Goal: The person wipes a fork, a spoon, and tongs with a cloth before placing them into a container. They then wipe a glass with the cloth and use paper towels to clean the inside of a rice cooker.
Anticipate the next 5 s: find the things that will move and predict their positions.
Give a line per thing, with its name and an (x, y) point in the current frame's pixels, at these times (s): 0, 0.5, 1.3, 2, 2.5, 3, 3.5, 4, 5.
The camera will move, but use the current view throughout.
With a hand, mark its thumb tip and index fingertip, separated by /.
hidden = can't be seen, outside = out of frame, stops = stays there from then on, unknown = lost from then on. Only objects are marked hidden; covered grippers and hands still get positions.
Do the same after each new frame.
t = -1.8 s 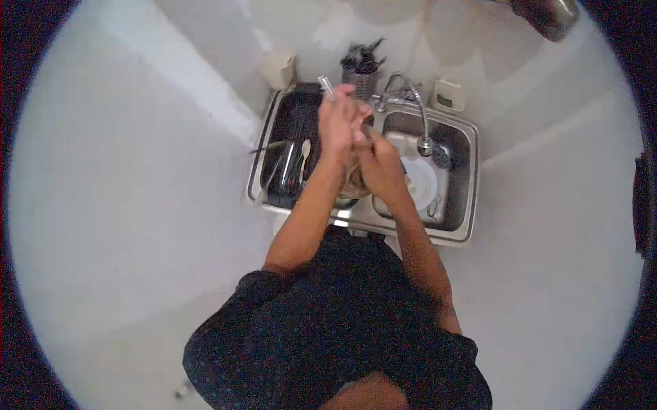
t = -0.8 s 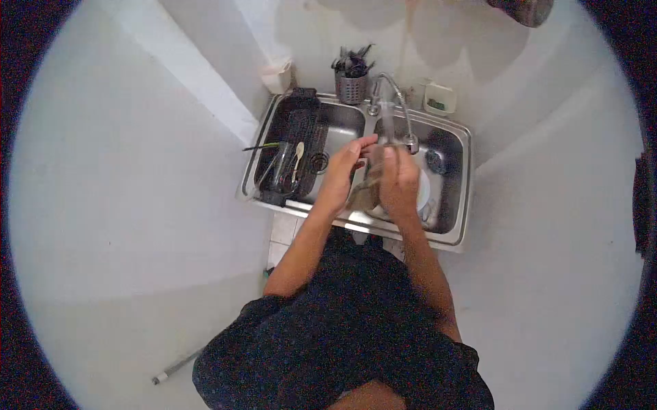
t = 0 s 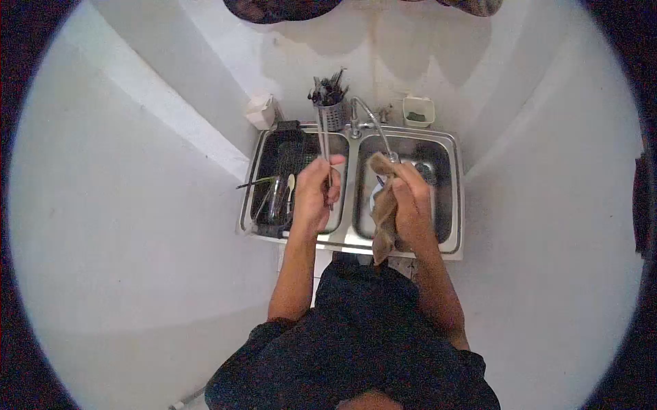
pair of metal chopsticks: (325, 156) (363, 157) (361, 174) (396, 177) (372, 168) (383, 173) (349, 212) (345, 185) (376, 205)
brown cloth: (385, 208) (420, 174) (413, 173) (401, 199) (451, 162) (382, 212) (369, 237) (368, 243) (394, 179)
left hand: (326, 161)/(340, 160) (355, 181)/(361, 185) (355, 191)/(348, 160) (385, 191)/(390, 163) (370, 181)/(376, 167) (376, 197)/(364, 155) (358, 184)/(370, 180) (342, 143)/(354, 174) (390, 179)/(397, 185)
right hand: (390, 179)/(381, 163) (374, 165)/(360, 141) (425, 139)/(427, 127) (398, 164)/(388, 161) (477, 125)/(461, 122) (381, 166)/(371, 169) (345, 201)/(343, 201) (344, 202)/(345, 207) (396, 176)/(400, 164)

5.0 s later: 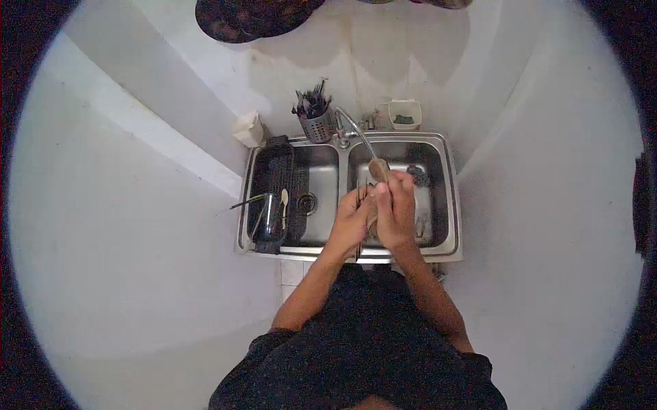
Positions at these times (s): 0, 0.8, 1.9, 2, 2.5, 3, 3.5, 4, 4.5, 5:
pair of metal chopsticks: (361, 217) (318, 188) (315, 175) (317, 172) (304, 160) (351, 167) (330, 192) (324, 178) (301, 179) (298, 168)
brown cloth: (377, 190) (354, 253) (346, 210) (346, 213) (353, 239) (358, 216) (401, 167) (330, 231) (303, 216) (301, 218)
left hand: (373, 190)/(382, 195) (295, 152)/(318, 155) (318, 162)/(336, 154) (322, 166)/(341, 162) (320, 175)/(339, 176) (347, 201)/(351, 204) (341, 207)/(350, 228) (327, 199)/(332, 220) (297, 204)/(301, 223) (289, 201)/(290, 222)
right hand: (378, 187)/(382, 173) (336, 215)/(341, 217) (338, 207)/(343, 196) (336, 212)/(340, 200) (347, 210)/(347, 203) (342, 174)/(343, 176) (433, 110)/(418, 113) (336, 170)/(334, 164) (299, 164)/(304, 164) (293, 144)/(295, 149)

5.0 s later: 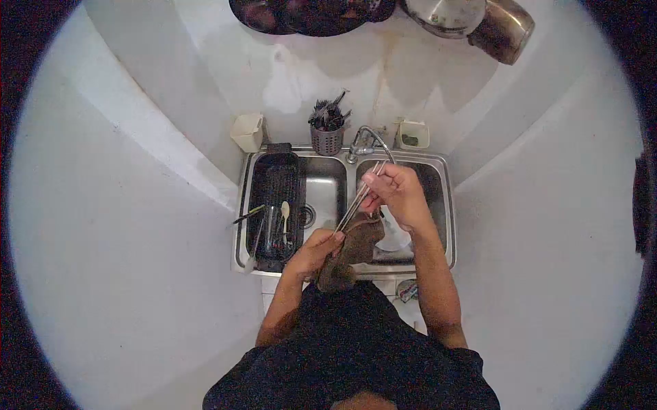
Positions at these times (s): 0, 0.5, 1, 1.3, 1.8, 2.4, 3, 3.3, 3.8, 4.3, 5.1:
pair of metal chopsticks: (359, 199) (356, 91) (342, 103) (341, 109) (344, 104) (346, 108) (349, 111) (352, 109) (345, 115) stops
brown cloth: (352, 249) (321, 227) (317, 213) (320, 208) (325, 218) (327, 228) (341, 244) (345, 245) (346, 248) (338, 218) (338, 247)
left hand: (340, 232)/(336, 252) (311, 217)/(312, 230) (306, 205)/(308, 219) (311, 203)/(311, 220) (316, 211)/(317, 227) (318, 226)/(320, 241) (332, 245)/(336, 257) (337, 248)/(340, 262) (339, 252)/(343, 263) (340, 223)/(340, 225) (261, 216)/(269, 227)
right hand: (367, 176)/(364, 181) (378, 79)/(376, 82) (354, 94)/(352, 96) (351, 104)/(352, 104) (351, 89)/(353, 93) (359, 93)/(361, 94) (358, 104)/(359, 102) (361, 102)/(361, 100) (353, 105)/(353, 100) (356, 194)/(354, 180) (355, 224)/(353, 221)

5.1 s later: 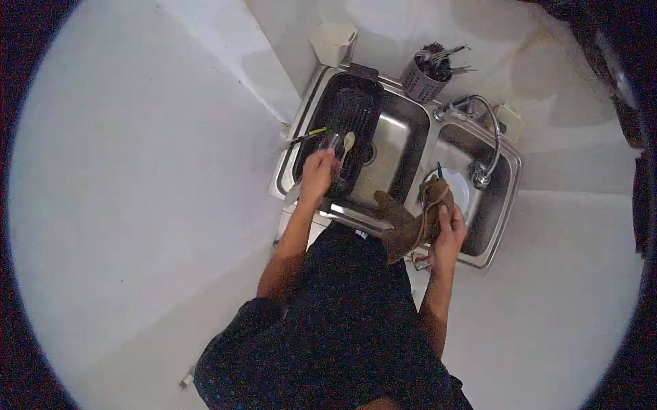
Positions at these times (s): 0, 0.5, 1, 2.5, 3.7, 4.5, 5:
brown cloth: (416, 221) (437, 257) (438, 247) (477, 225) (479, 255) (487, 244) (466, 244)
metal tongs with green grips: (302, 147) (302, 147) (297, 140) (441, 144) (429, 190) (448, 198) (443, 205)
left hand: (333, 150)/(336, 164) (355, 144)/(352, 143) (314, 135)/(311, 130) (460, 177)/(451, 156) (439, 195)/(481, 173) (477, 211)/(476, 177) (469, 221)/(482, 196)
right hand: (445, 207)/(441, 200) (474, 254)/(473, 242) (474, 243)/(471, 231) (481, 229)/(485, 196) (484, 259)/(485, 233) (467, 264)/(475, 236) (454, 274)/(482, 232)

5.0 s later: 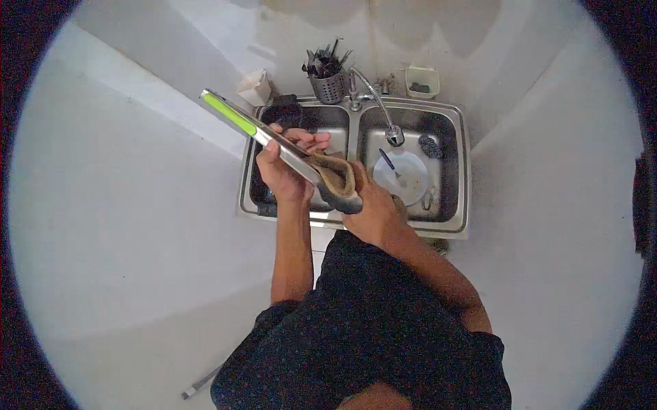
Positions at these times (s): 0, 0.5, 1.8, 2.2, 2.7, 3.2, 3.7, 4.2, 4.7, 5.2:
brown cloth: (341, 178) (378, 187) (320, 202) (347, 232) (298, 144) (261, 138) (300, 129) (201, 108) (237, 163) (245, 141)
metal tongs with green grips: (281, 150) (262, 163) (283, 145) (266, 152) (285, 138) (260, 119) (232, 130) (234, 145) (212, 138) (195, 158)
left hand: (265, 141)/(285, 124) (233, 166)/(262, 123) (257, 141)/(295, 117) (240, 141)/(267, 122) (276, 141)/(297, 124) (247, 129)/(262, 117) (209, 131)/(224, 138) (209, 137)/(232, 143) (211, 131)/(218, 128) (189, 164)/(213, 132)
right hand: (346, 212)/(356, 163) (386, 179)/(383, 157) (321, 213)/(309, 185) (364, 225)/(351, 204) (304, 170)/(306, 157) (267, 167)/(268, 155) (305, 118)/(333, 95) (206, 126)/(207, 112) (237, 191)/(238, 179) (243, 149)/(250, 131)

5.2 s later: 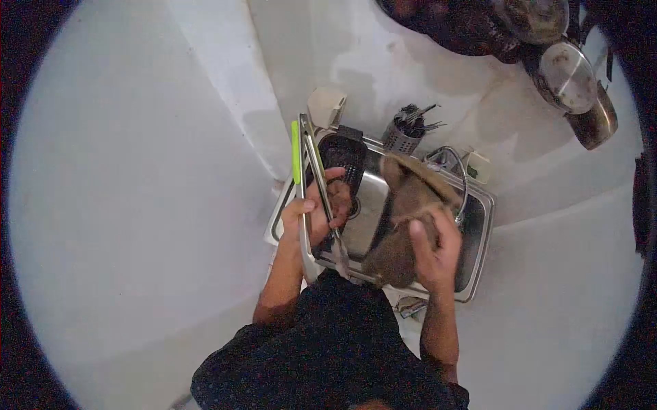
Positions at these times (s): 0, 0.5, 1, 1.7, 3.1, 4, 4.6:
brown cloth: (411, 217) (335, 271) outside outside hidden hidden hidden
metal tongs with green grips: (312, 197) (313, 288) outside outside hidden hidden hidden
left hand: (309, 206)/(342, 171) (329, 291)/(323, 256) outside outside unknown
right hand: (410, 227)/(416, 207) (343, 303)/(330, 291) outside/(297, 407) outside unknown

